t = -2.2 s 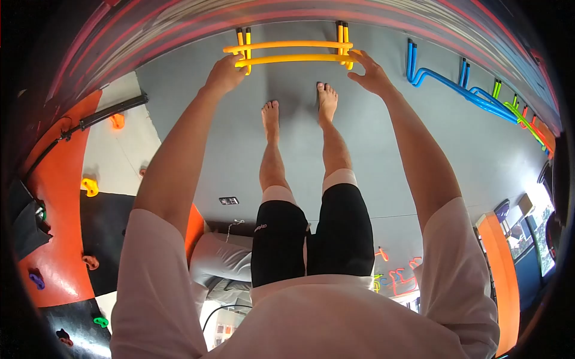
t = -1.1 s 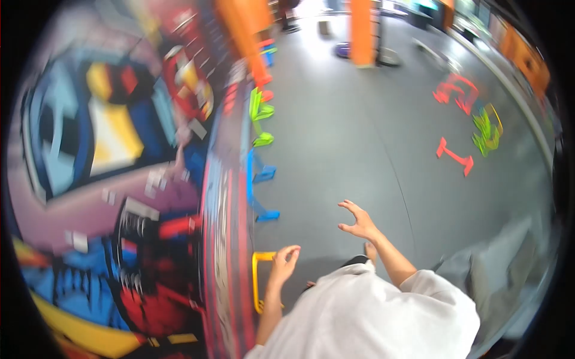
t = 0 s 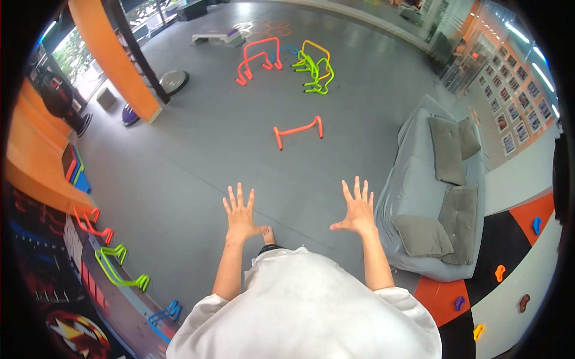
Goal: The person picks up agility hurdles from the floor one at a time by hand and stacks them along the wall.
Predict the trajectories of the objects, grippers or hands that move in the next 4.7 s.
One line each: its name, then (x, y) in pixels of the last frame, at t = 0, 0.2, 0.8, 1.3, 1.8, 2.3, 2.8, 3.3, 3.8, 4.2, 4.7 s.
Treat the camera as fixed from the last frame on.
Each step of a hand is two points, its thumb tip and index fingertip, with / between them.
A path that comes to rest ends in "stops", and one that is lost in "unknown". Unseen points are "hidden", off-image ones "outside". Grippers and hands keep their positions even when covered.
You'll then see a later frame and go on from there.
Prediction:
small orange hurdle: (298, 129) (298, 129) (298, 129) (298, 129) (298, 129) (297, 129) (290, 106) (292, 65) (297, 49) (301, 59) (312, 84)
left hand: (266, 229)/(252, 191) (258, 197)/(250, 158) (267, 132)/(261, 104) (283, 101)/(274, 85) (287, 105)/(280, 107) (277, 125)/(273, 131) (270, 102)/(272, 107) (266, 52)/(268, 56) (283, 37)/(283, 44) (304, 47)/(305, 54) (332, 75)/(338, 81)

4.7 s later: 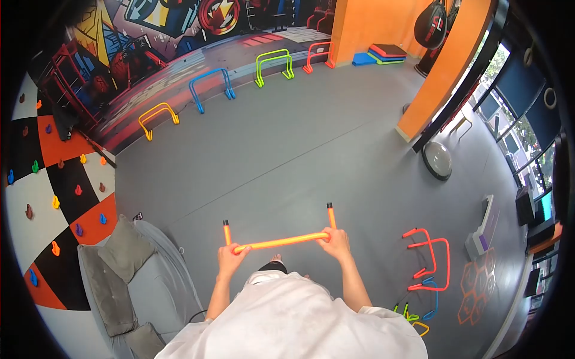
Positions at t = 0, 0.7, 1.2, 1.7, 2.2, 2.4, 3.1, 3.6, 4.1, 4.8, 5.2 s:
small orange hurdle: (282, 241) (303, 175) (316, 119) (336, 95) (334, 61) (332, 55) (340, 36) (340, 27) (337, 27) (330, 52) (321, 59)
left hand: (250, 248)/(241, 253) (273, 169)/(270, 167) (295, 115)/(287, 107) (317, 88)/(308, 80) (315, 48)/(315, 56) (312, 43)/(314, 52) (329, 35)/(319, 32) (329, 26)/(325, 24) (329, 25)/(327, 28) (324, 53)/(322, 54) (316, 59)/(313, 61)
right hand: (317, 240)/(324, 237) (337, 178)/(344, 169) (346, 116)/(352, 104) (356, 93)/(362, 91) (353, 60)/(355, 62) (349, 56)/(351, 58) (352, 35)/(356, 30) (350, 27)/(352, 29) (346, 28)/(347, 29) (336, 54)/(337, 55) (326, 60)/(327, 61)

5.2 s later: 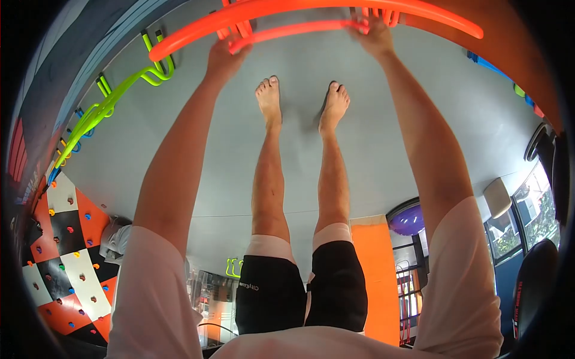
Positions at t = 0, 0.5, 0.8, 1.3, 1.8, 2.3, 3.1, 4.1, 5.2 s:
small orange hurdle: (298, 29) (318, 13) (318, 13) (318, 13) hidden hidden hidden hidden hidden
left hand: (253, 42)/(241, 34) (246, 123)/(235, 96) outside outside outside (229, 352)/(233, 350) (244, 330)/(245, 327) (243, 320)/(246, 321) (254, 316)/(256, 316)
right hand: (344, 28)/(354, 19) (366, 117)/(381, 90) unknown

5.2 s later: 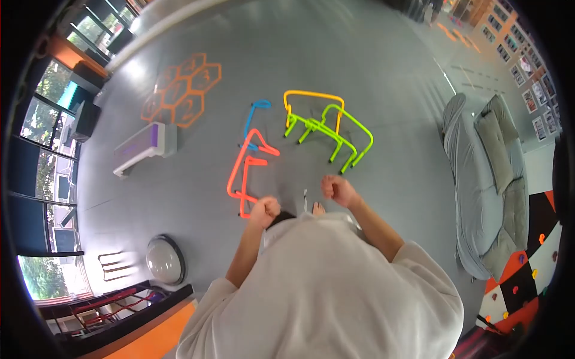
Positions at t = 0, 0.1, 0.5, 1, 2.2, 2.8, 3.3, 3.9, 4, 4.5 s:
tall lime green hurdle: (323, 129) (323, 129) (323, 129) (323, 129) (309, 108) (318, 53) (293, 135) (337, 153) (355, 140) (450, 135)
left hand: (273, 199)/(265, 206) (276, 187)/(267, 193) (294, 116)/(285, 117) (296, 108)/(294, 110) (283, 87)/(280, 90) (320, 112)/(315, 116) (315, 127)/(308, 131) (339, 179)/(334, 183) (342, 188)/(340, 194) (353, 202)/(343, 206)
right hand: (327, 180)/(332, 185) (336, 170)/(341, 175) (351, 120)/(351, 125) (341, 121)/(340, 123) (323, 94)/(334, 97) (346, 50)/(355, 54) (335, 106)/(337, 107) (381, 148)/(381, 147) (399, 152)/(401, 149) (462, 178)/(464, 184)

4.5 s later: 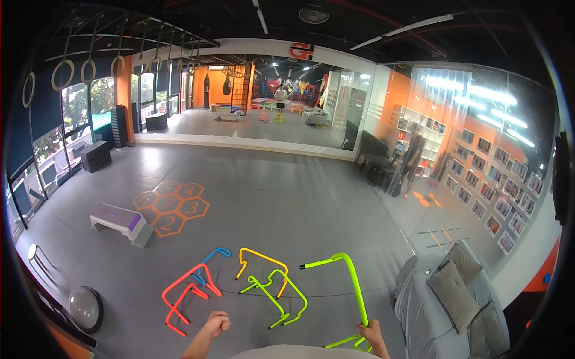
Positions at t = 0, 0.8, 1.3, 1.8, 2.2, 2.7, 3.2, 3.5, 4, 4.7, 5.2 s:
tall lime green hurdle: (358, 292) outside hidden hidden hidden hidden hidden hidden hidden hidden hidden
left hand: (230, 321)/(219, 319) outside unknown
right hand: (356, 325)/(359, 330) outside unknown

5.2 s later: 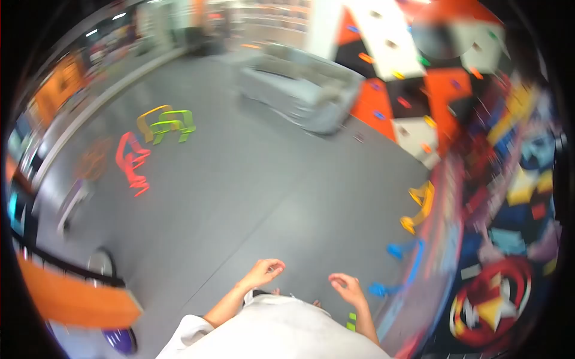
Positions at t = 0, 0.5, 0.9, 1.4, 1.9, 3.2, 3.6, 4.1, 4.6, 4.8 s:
left hand: (283, 269)/(284, 266) (178, 275)/(180, 278) (160, 226)/(155, 238) (105, 197)/(99, 205) (142, 167)/(138, 172) (123, 106)/(123, 106) (70, 84)/(68, 84) (61, 77)/(58, 74) (111, 88)/(110, 88) (146, 86)/(144, 87)
right hand: (333, 283)/(331, 277) (238, 226)/(247, 226) (223, 163)/(232, 162) (192, 115)/(198, 114) (158, 141)/(160, 141) (149, 85)/(149, 86) (155, 25)/(159, 26) (154, 16)/(157, 14) (170, 45)/(169, 47) (154, 82)/(156, 83)

